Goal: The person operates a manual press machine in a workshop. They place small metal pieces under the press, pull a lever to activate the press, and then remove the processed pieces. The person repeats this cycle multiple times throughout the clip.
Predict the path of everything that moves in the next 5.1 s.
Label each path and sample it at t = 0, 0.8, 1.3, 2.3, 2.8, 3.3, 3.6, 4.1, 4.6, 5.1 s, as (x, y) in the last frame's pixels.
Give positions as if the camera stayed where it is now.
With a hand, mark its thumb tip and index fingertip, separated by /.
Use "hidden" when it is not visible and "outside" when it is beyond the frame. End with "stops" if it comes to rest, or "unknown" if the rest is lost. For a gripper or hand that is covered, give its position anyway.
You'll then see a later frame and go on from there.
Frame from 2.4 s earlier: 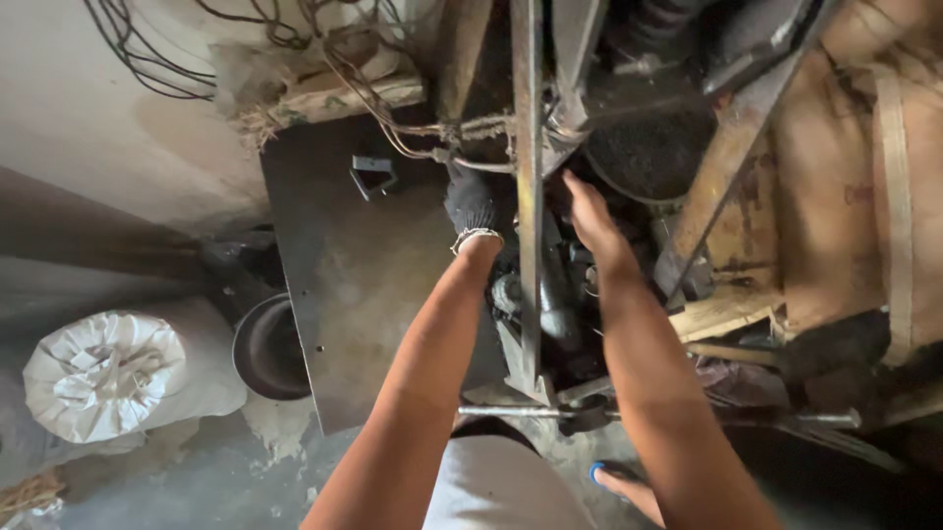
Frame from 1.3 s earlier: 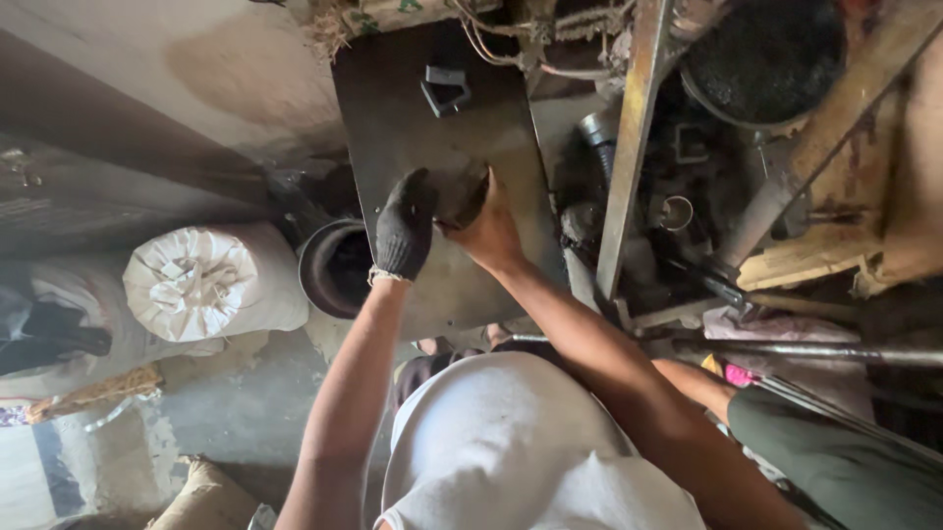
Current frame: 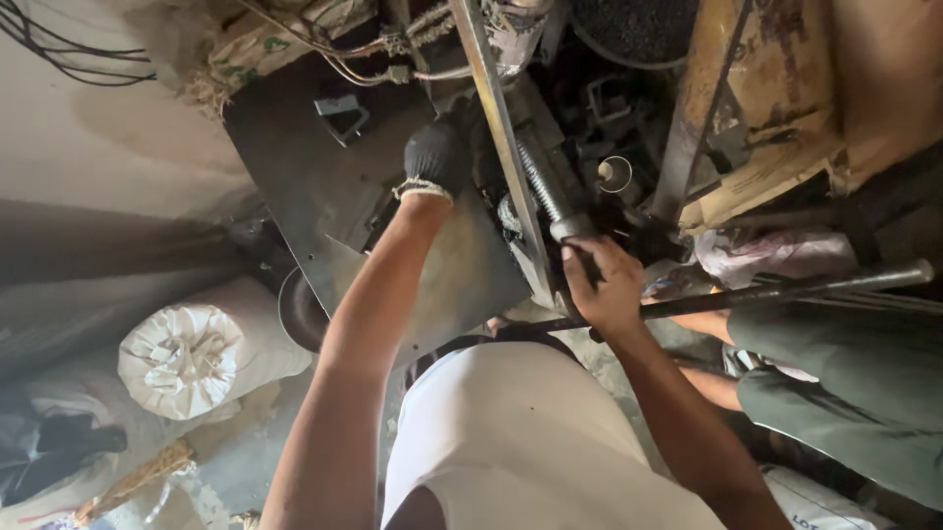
steel mold block: (380, 224) (376, 249) (360, 247) (399, 268) (380, 279) (383, 282) (369, 284) (365, 286) stops
square black plastic frame piece: hidden hidden hidden hidden hidden (428, 251) (440, 234) (412, 215) (292, 167) (298, 157)
left hand: (468, 125)/(469, 103) (402, 285)/(326, 222) (342, 266)/(318, 182) (410, 295)/(374, 240) (400, 312)/(363, 239) (402, 308)/(370, 234) (399, 312)/(369, 239) (400, 303)/(362, 241) (394, 301)/(356, 238) (402, 302)/(364, 240)
right hand: (566, 251)/(572, 239) (562, 254)/(569, 246) (568, 249)/(576, 242) (447, 249)/(449, 234) (408, 246)/(403, 246) (428, 238)/(423, 235) (466, 229)/(460, 224) (444, 207)/(428, 207) (309, 174)/(303, 173) (425, 265)/(420, 253)

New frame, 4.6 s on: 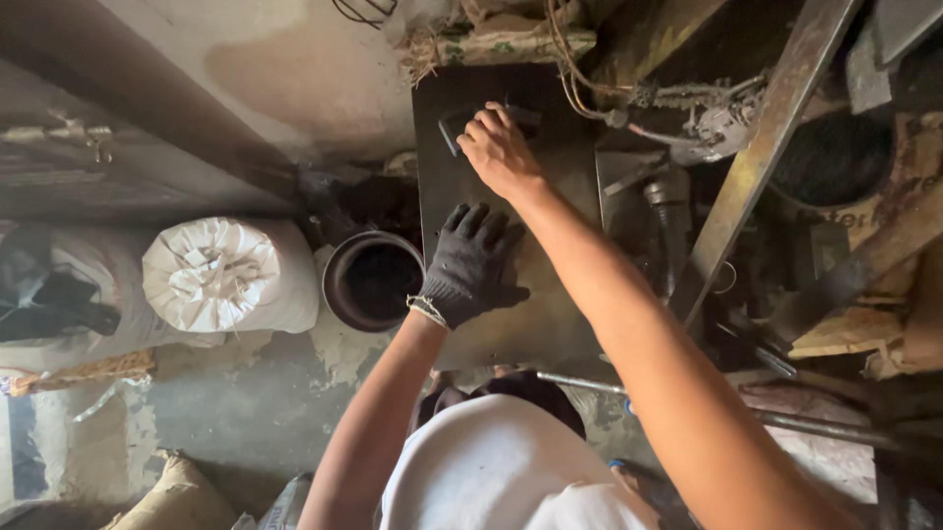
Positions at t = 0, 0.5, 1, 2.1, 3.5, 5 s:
steel mold block: (498, 265) (498, 269) (485, 261) (480, 261) (607, 192) (642, 165)
flat steel mold plate: hidden hidden (640, 172) (503, 260) (611, 200) hidden
left hand: (523, 296)/(517, 226) (530, 300)/(523, 231) (644, 189)/(636, 160) (466, 246)/(468, 229) (611, 216)/(572, 176) (644, 171)/(640, 152)
right hand: (469, 146)/(464, 142) (565, 276)/(564, 264) (649, 363)/(638, 352) (514, 264)/(508, 254) (704, 324)/(714, 322) (711, 318)/(712, 332)

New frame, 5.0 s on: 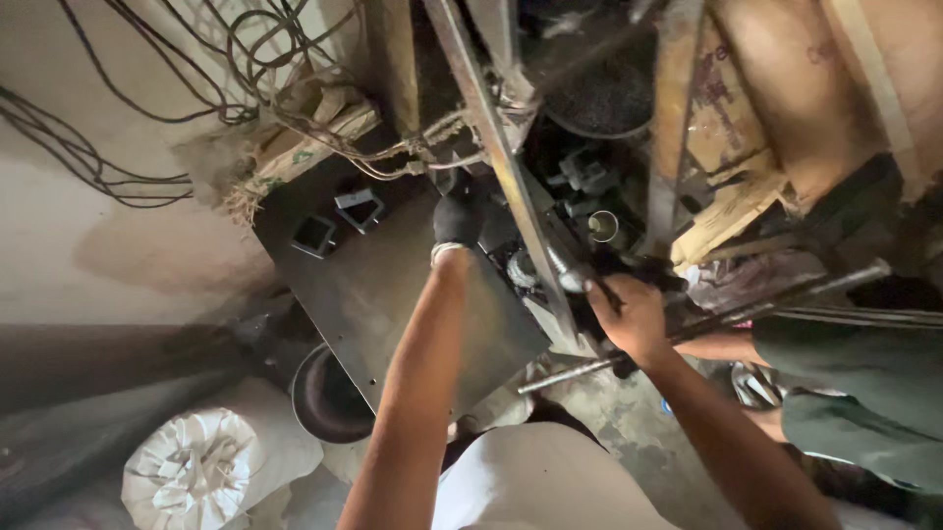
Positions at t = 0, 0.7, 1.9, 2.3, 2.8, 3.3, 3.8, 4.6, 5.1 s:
long steel vise handle bar: (704, 327) (688, 318) (667, 318) (673, 307) (618, 292) (578, 327) (592, 346) (591, 346) (593, 356)
left hand: (481, 187)/(470, 173) (416, 412)/(402, 388) (518, 419)/(505, 390) (557, 410)/(534, 407) (528, 412)/(503, 410) (512, 454)/(483, 443) (571, 420)/(550, 426) (564, 427)/(542, 431) (563, 426)/(543, 432)
right hand: (588, 287)/(600, 295) (764, 316)/(764, 295) (864, 232)/(842, 233) (826, 192)/(816, 191) (788, 186)/(771, 187) (726, 208)/(719, 210) (766, 158)/(759, 145) (663, 148)/(657, 143) (661, 149)/(657, 144)

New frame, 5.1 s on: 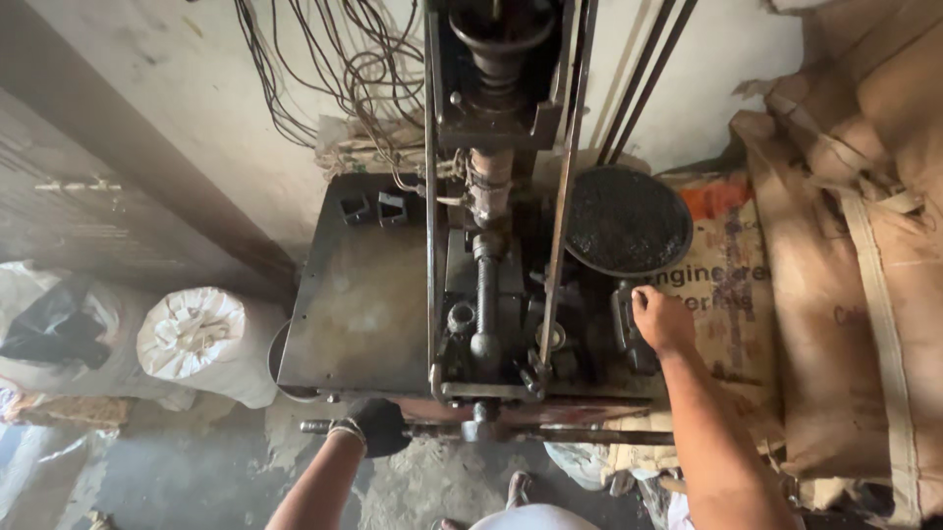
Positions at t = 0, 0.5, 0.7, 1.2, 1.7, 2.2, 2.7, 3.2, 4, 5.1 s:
right hand: (634, 289)/(637, 287) (636, 288)/(640, 285) (636, 286)/(641, 284) (638, 286)/(641, 281) (638, 284)/(640, 279) (639, 284)/(640, 281) (638, 283)/(640, 280) (638, 283)/(639, 280) (642, 281)/(641, 279) (658, 285)/(653, 284)

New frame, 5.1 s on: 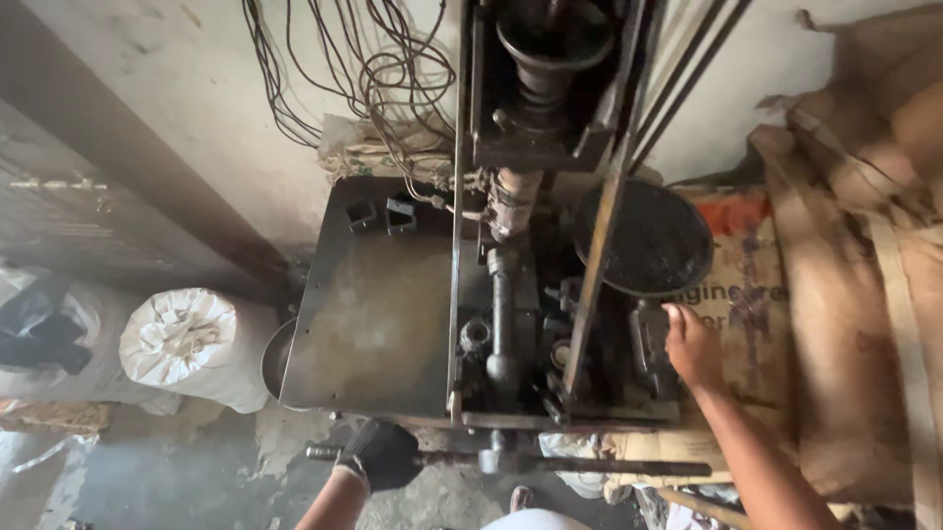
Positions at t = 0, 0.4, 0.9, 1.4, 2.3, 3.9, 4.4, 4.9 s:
long steel vise handle bar: (508, 462) (506, 450) (502, 451) (500, 448) (514, 442) (510, 456) (498, 456) (494, 452)
handful of black plastic granules: hidden hidden hidden hidden hidden (705, 215) (788, 75) (656, 3)
left hand: (417, 462)/(398, 462) (417, 450)/(403, 450) (418, 453)/(405, 447) (415, 447)/(404, 440) (429, 439)/(414, 438) (429, 452)/(417, 450) (420, 448)/(416, 446) (419, 443)/(418, 439)
right hand: (673, 310)/(666, 308) (670, 302)/(662, 303) (676, 366)/(679, 354) (675, 365)/(671, 353) (688, 377)/(693, 365) (744, 198)/(731, 203) (835, 43)/(833, 42) outside

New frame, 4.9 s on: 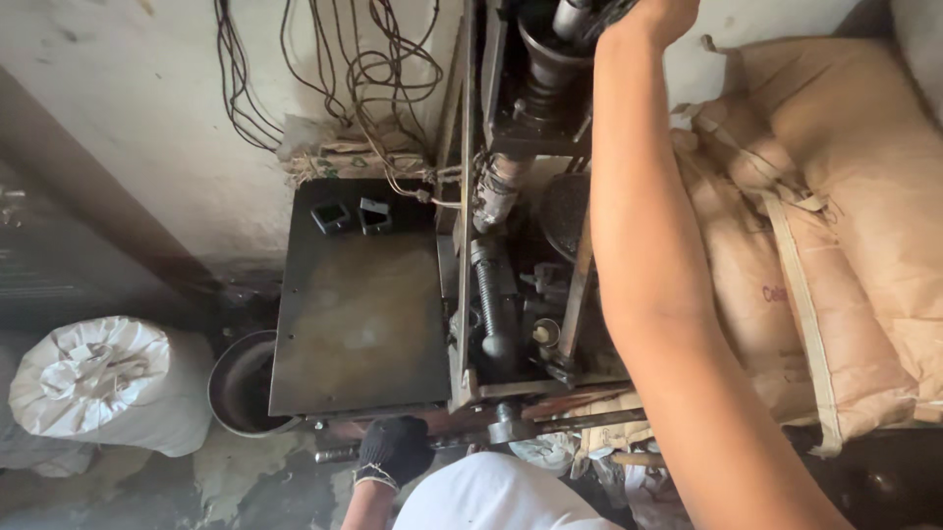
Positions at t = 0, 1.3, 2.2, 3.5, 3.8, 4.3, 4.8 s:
left hand: (425, 440)/(422, 438) (427, 447)/(422, 442) (307, 235)/(306, 223) outside (254, 56)/(252, 45) (385, 460)/(373, 453) (390, 455)/(381, 454)
right hand: outside (611, 15)/outside (629, 280)/(632, 284) (625, 274)/(634, 276) (632, 317)/(637, 310) (661, 344)/(669, 347) (705, 377)/(698, 400)

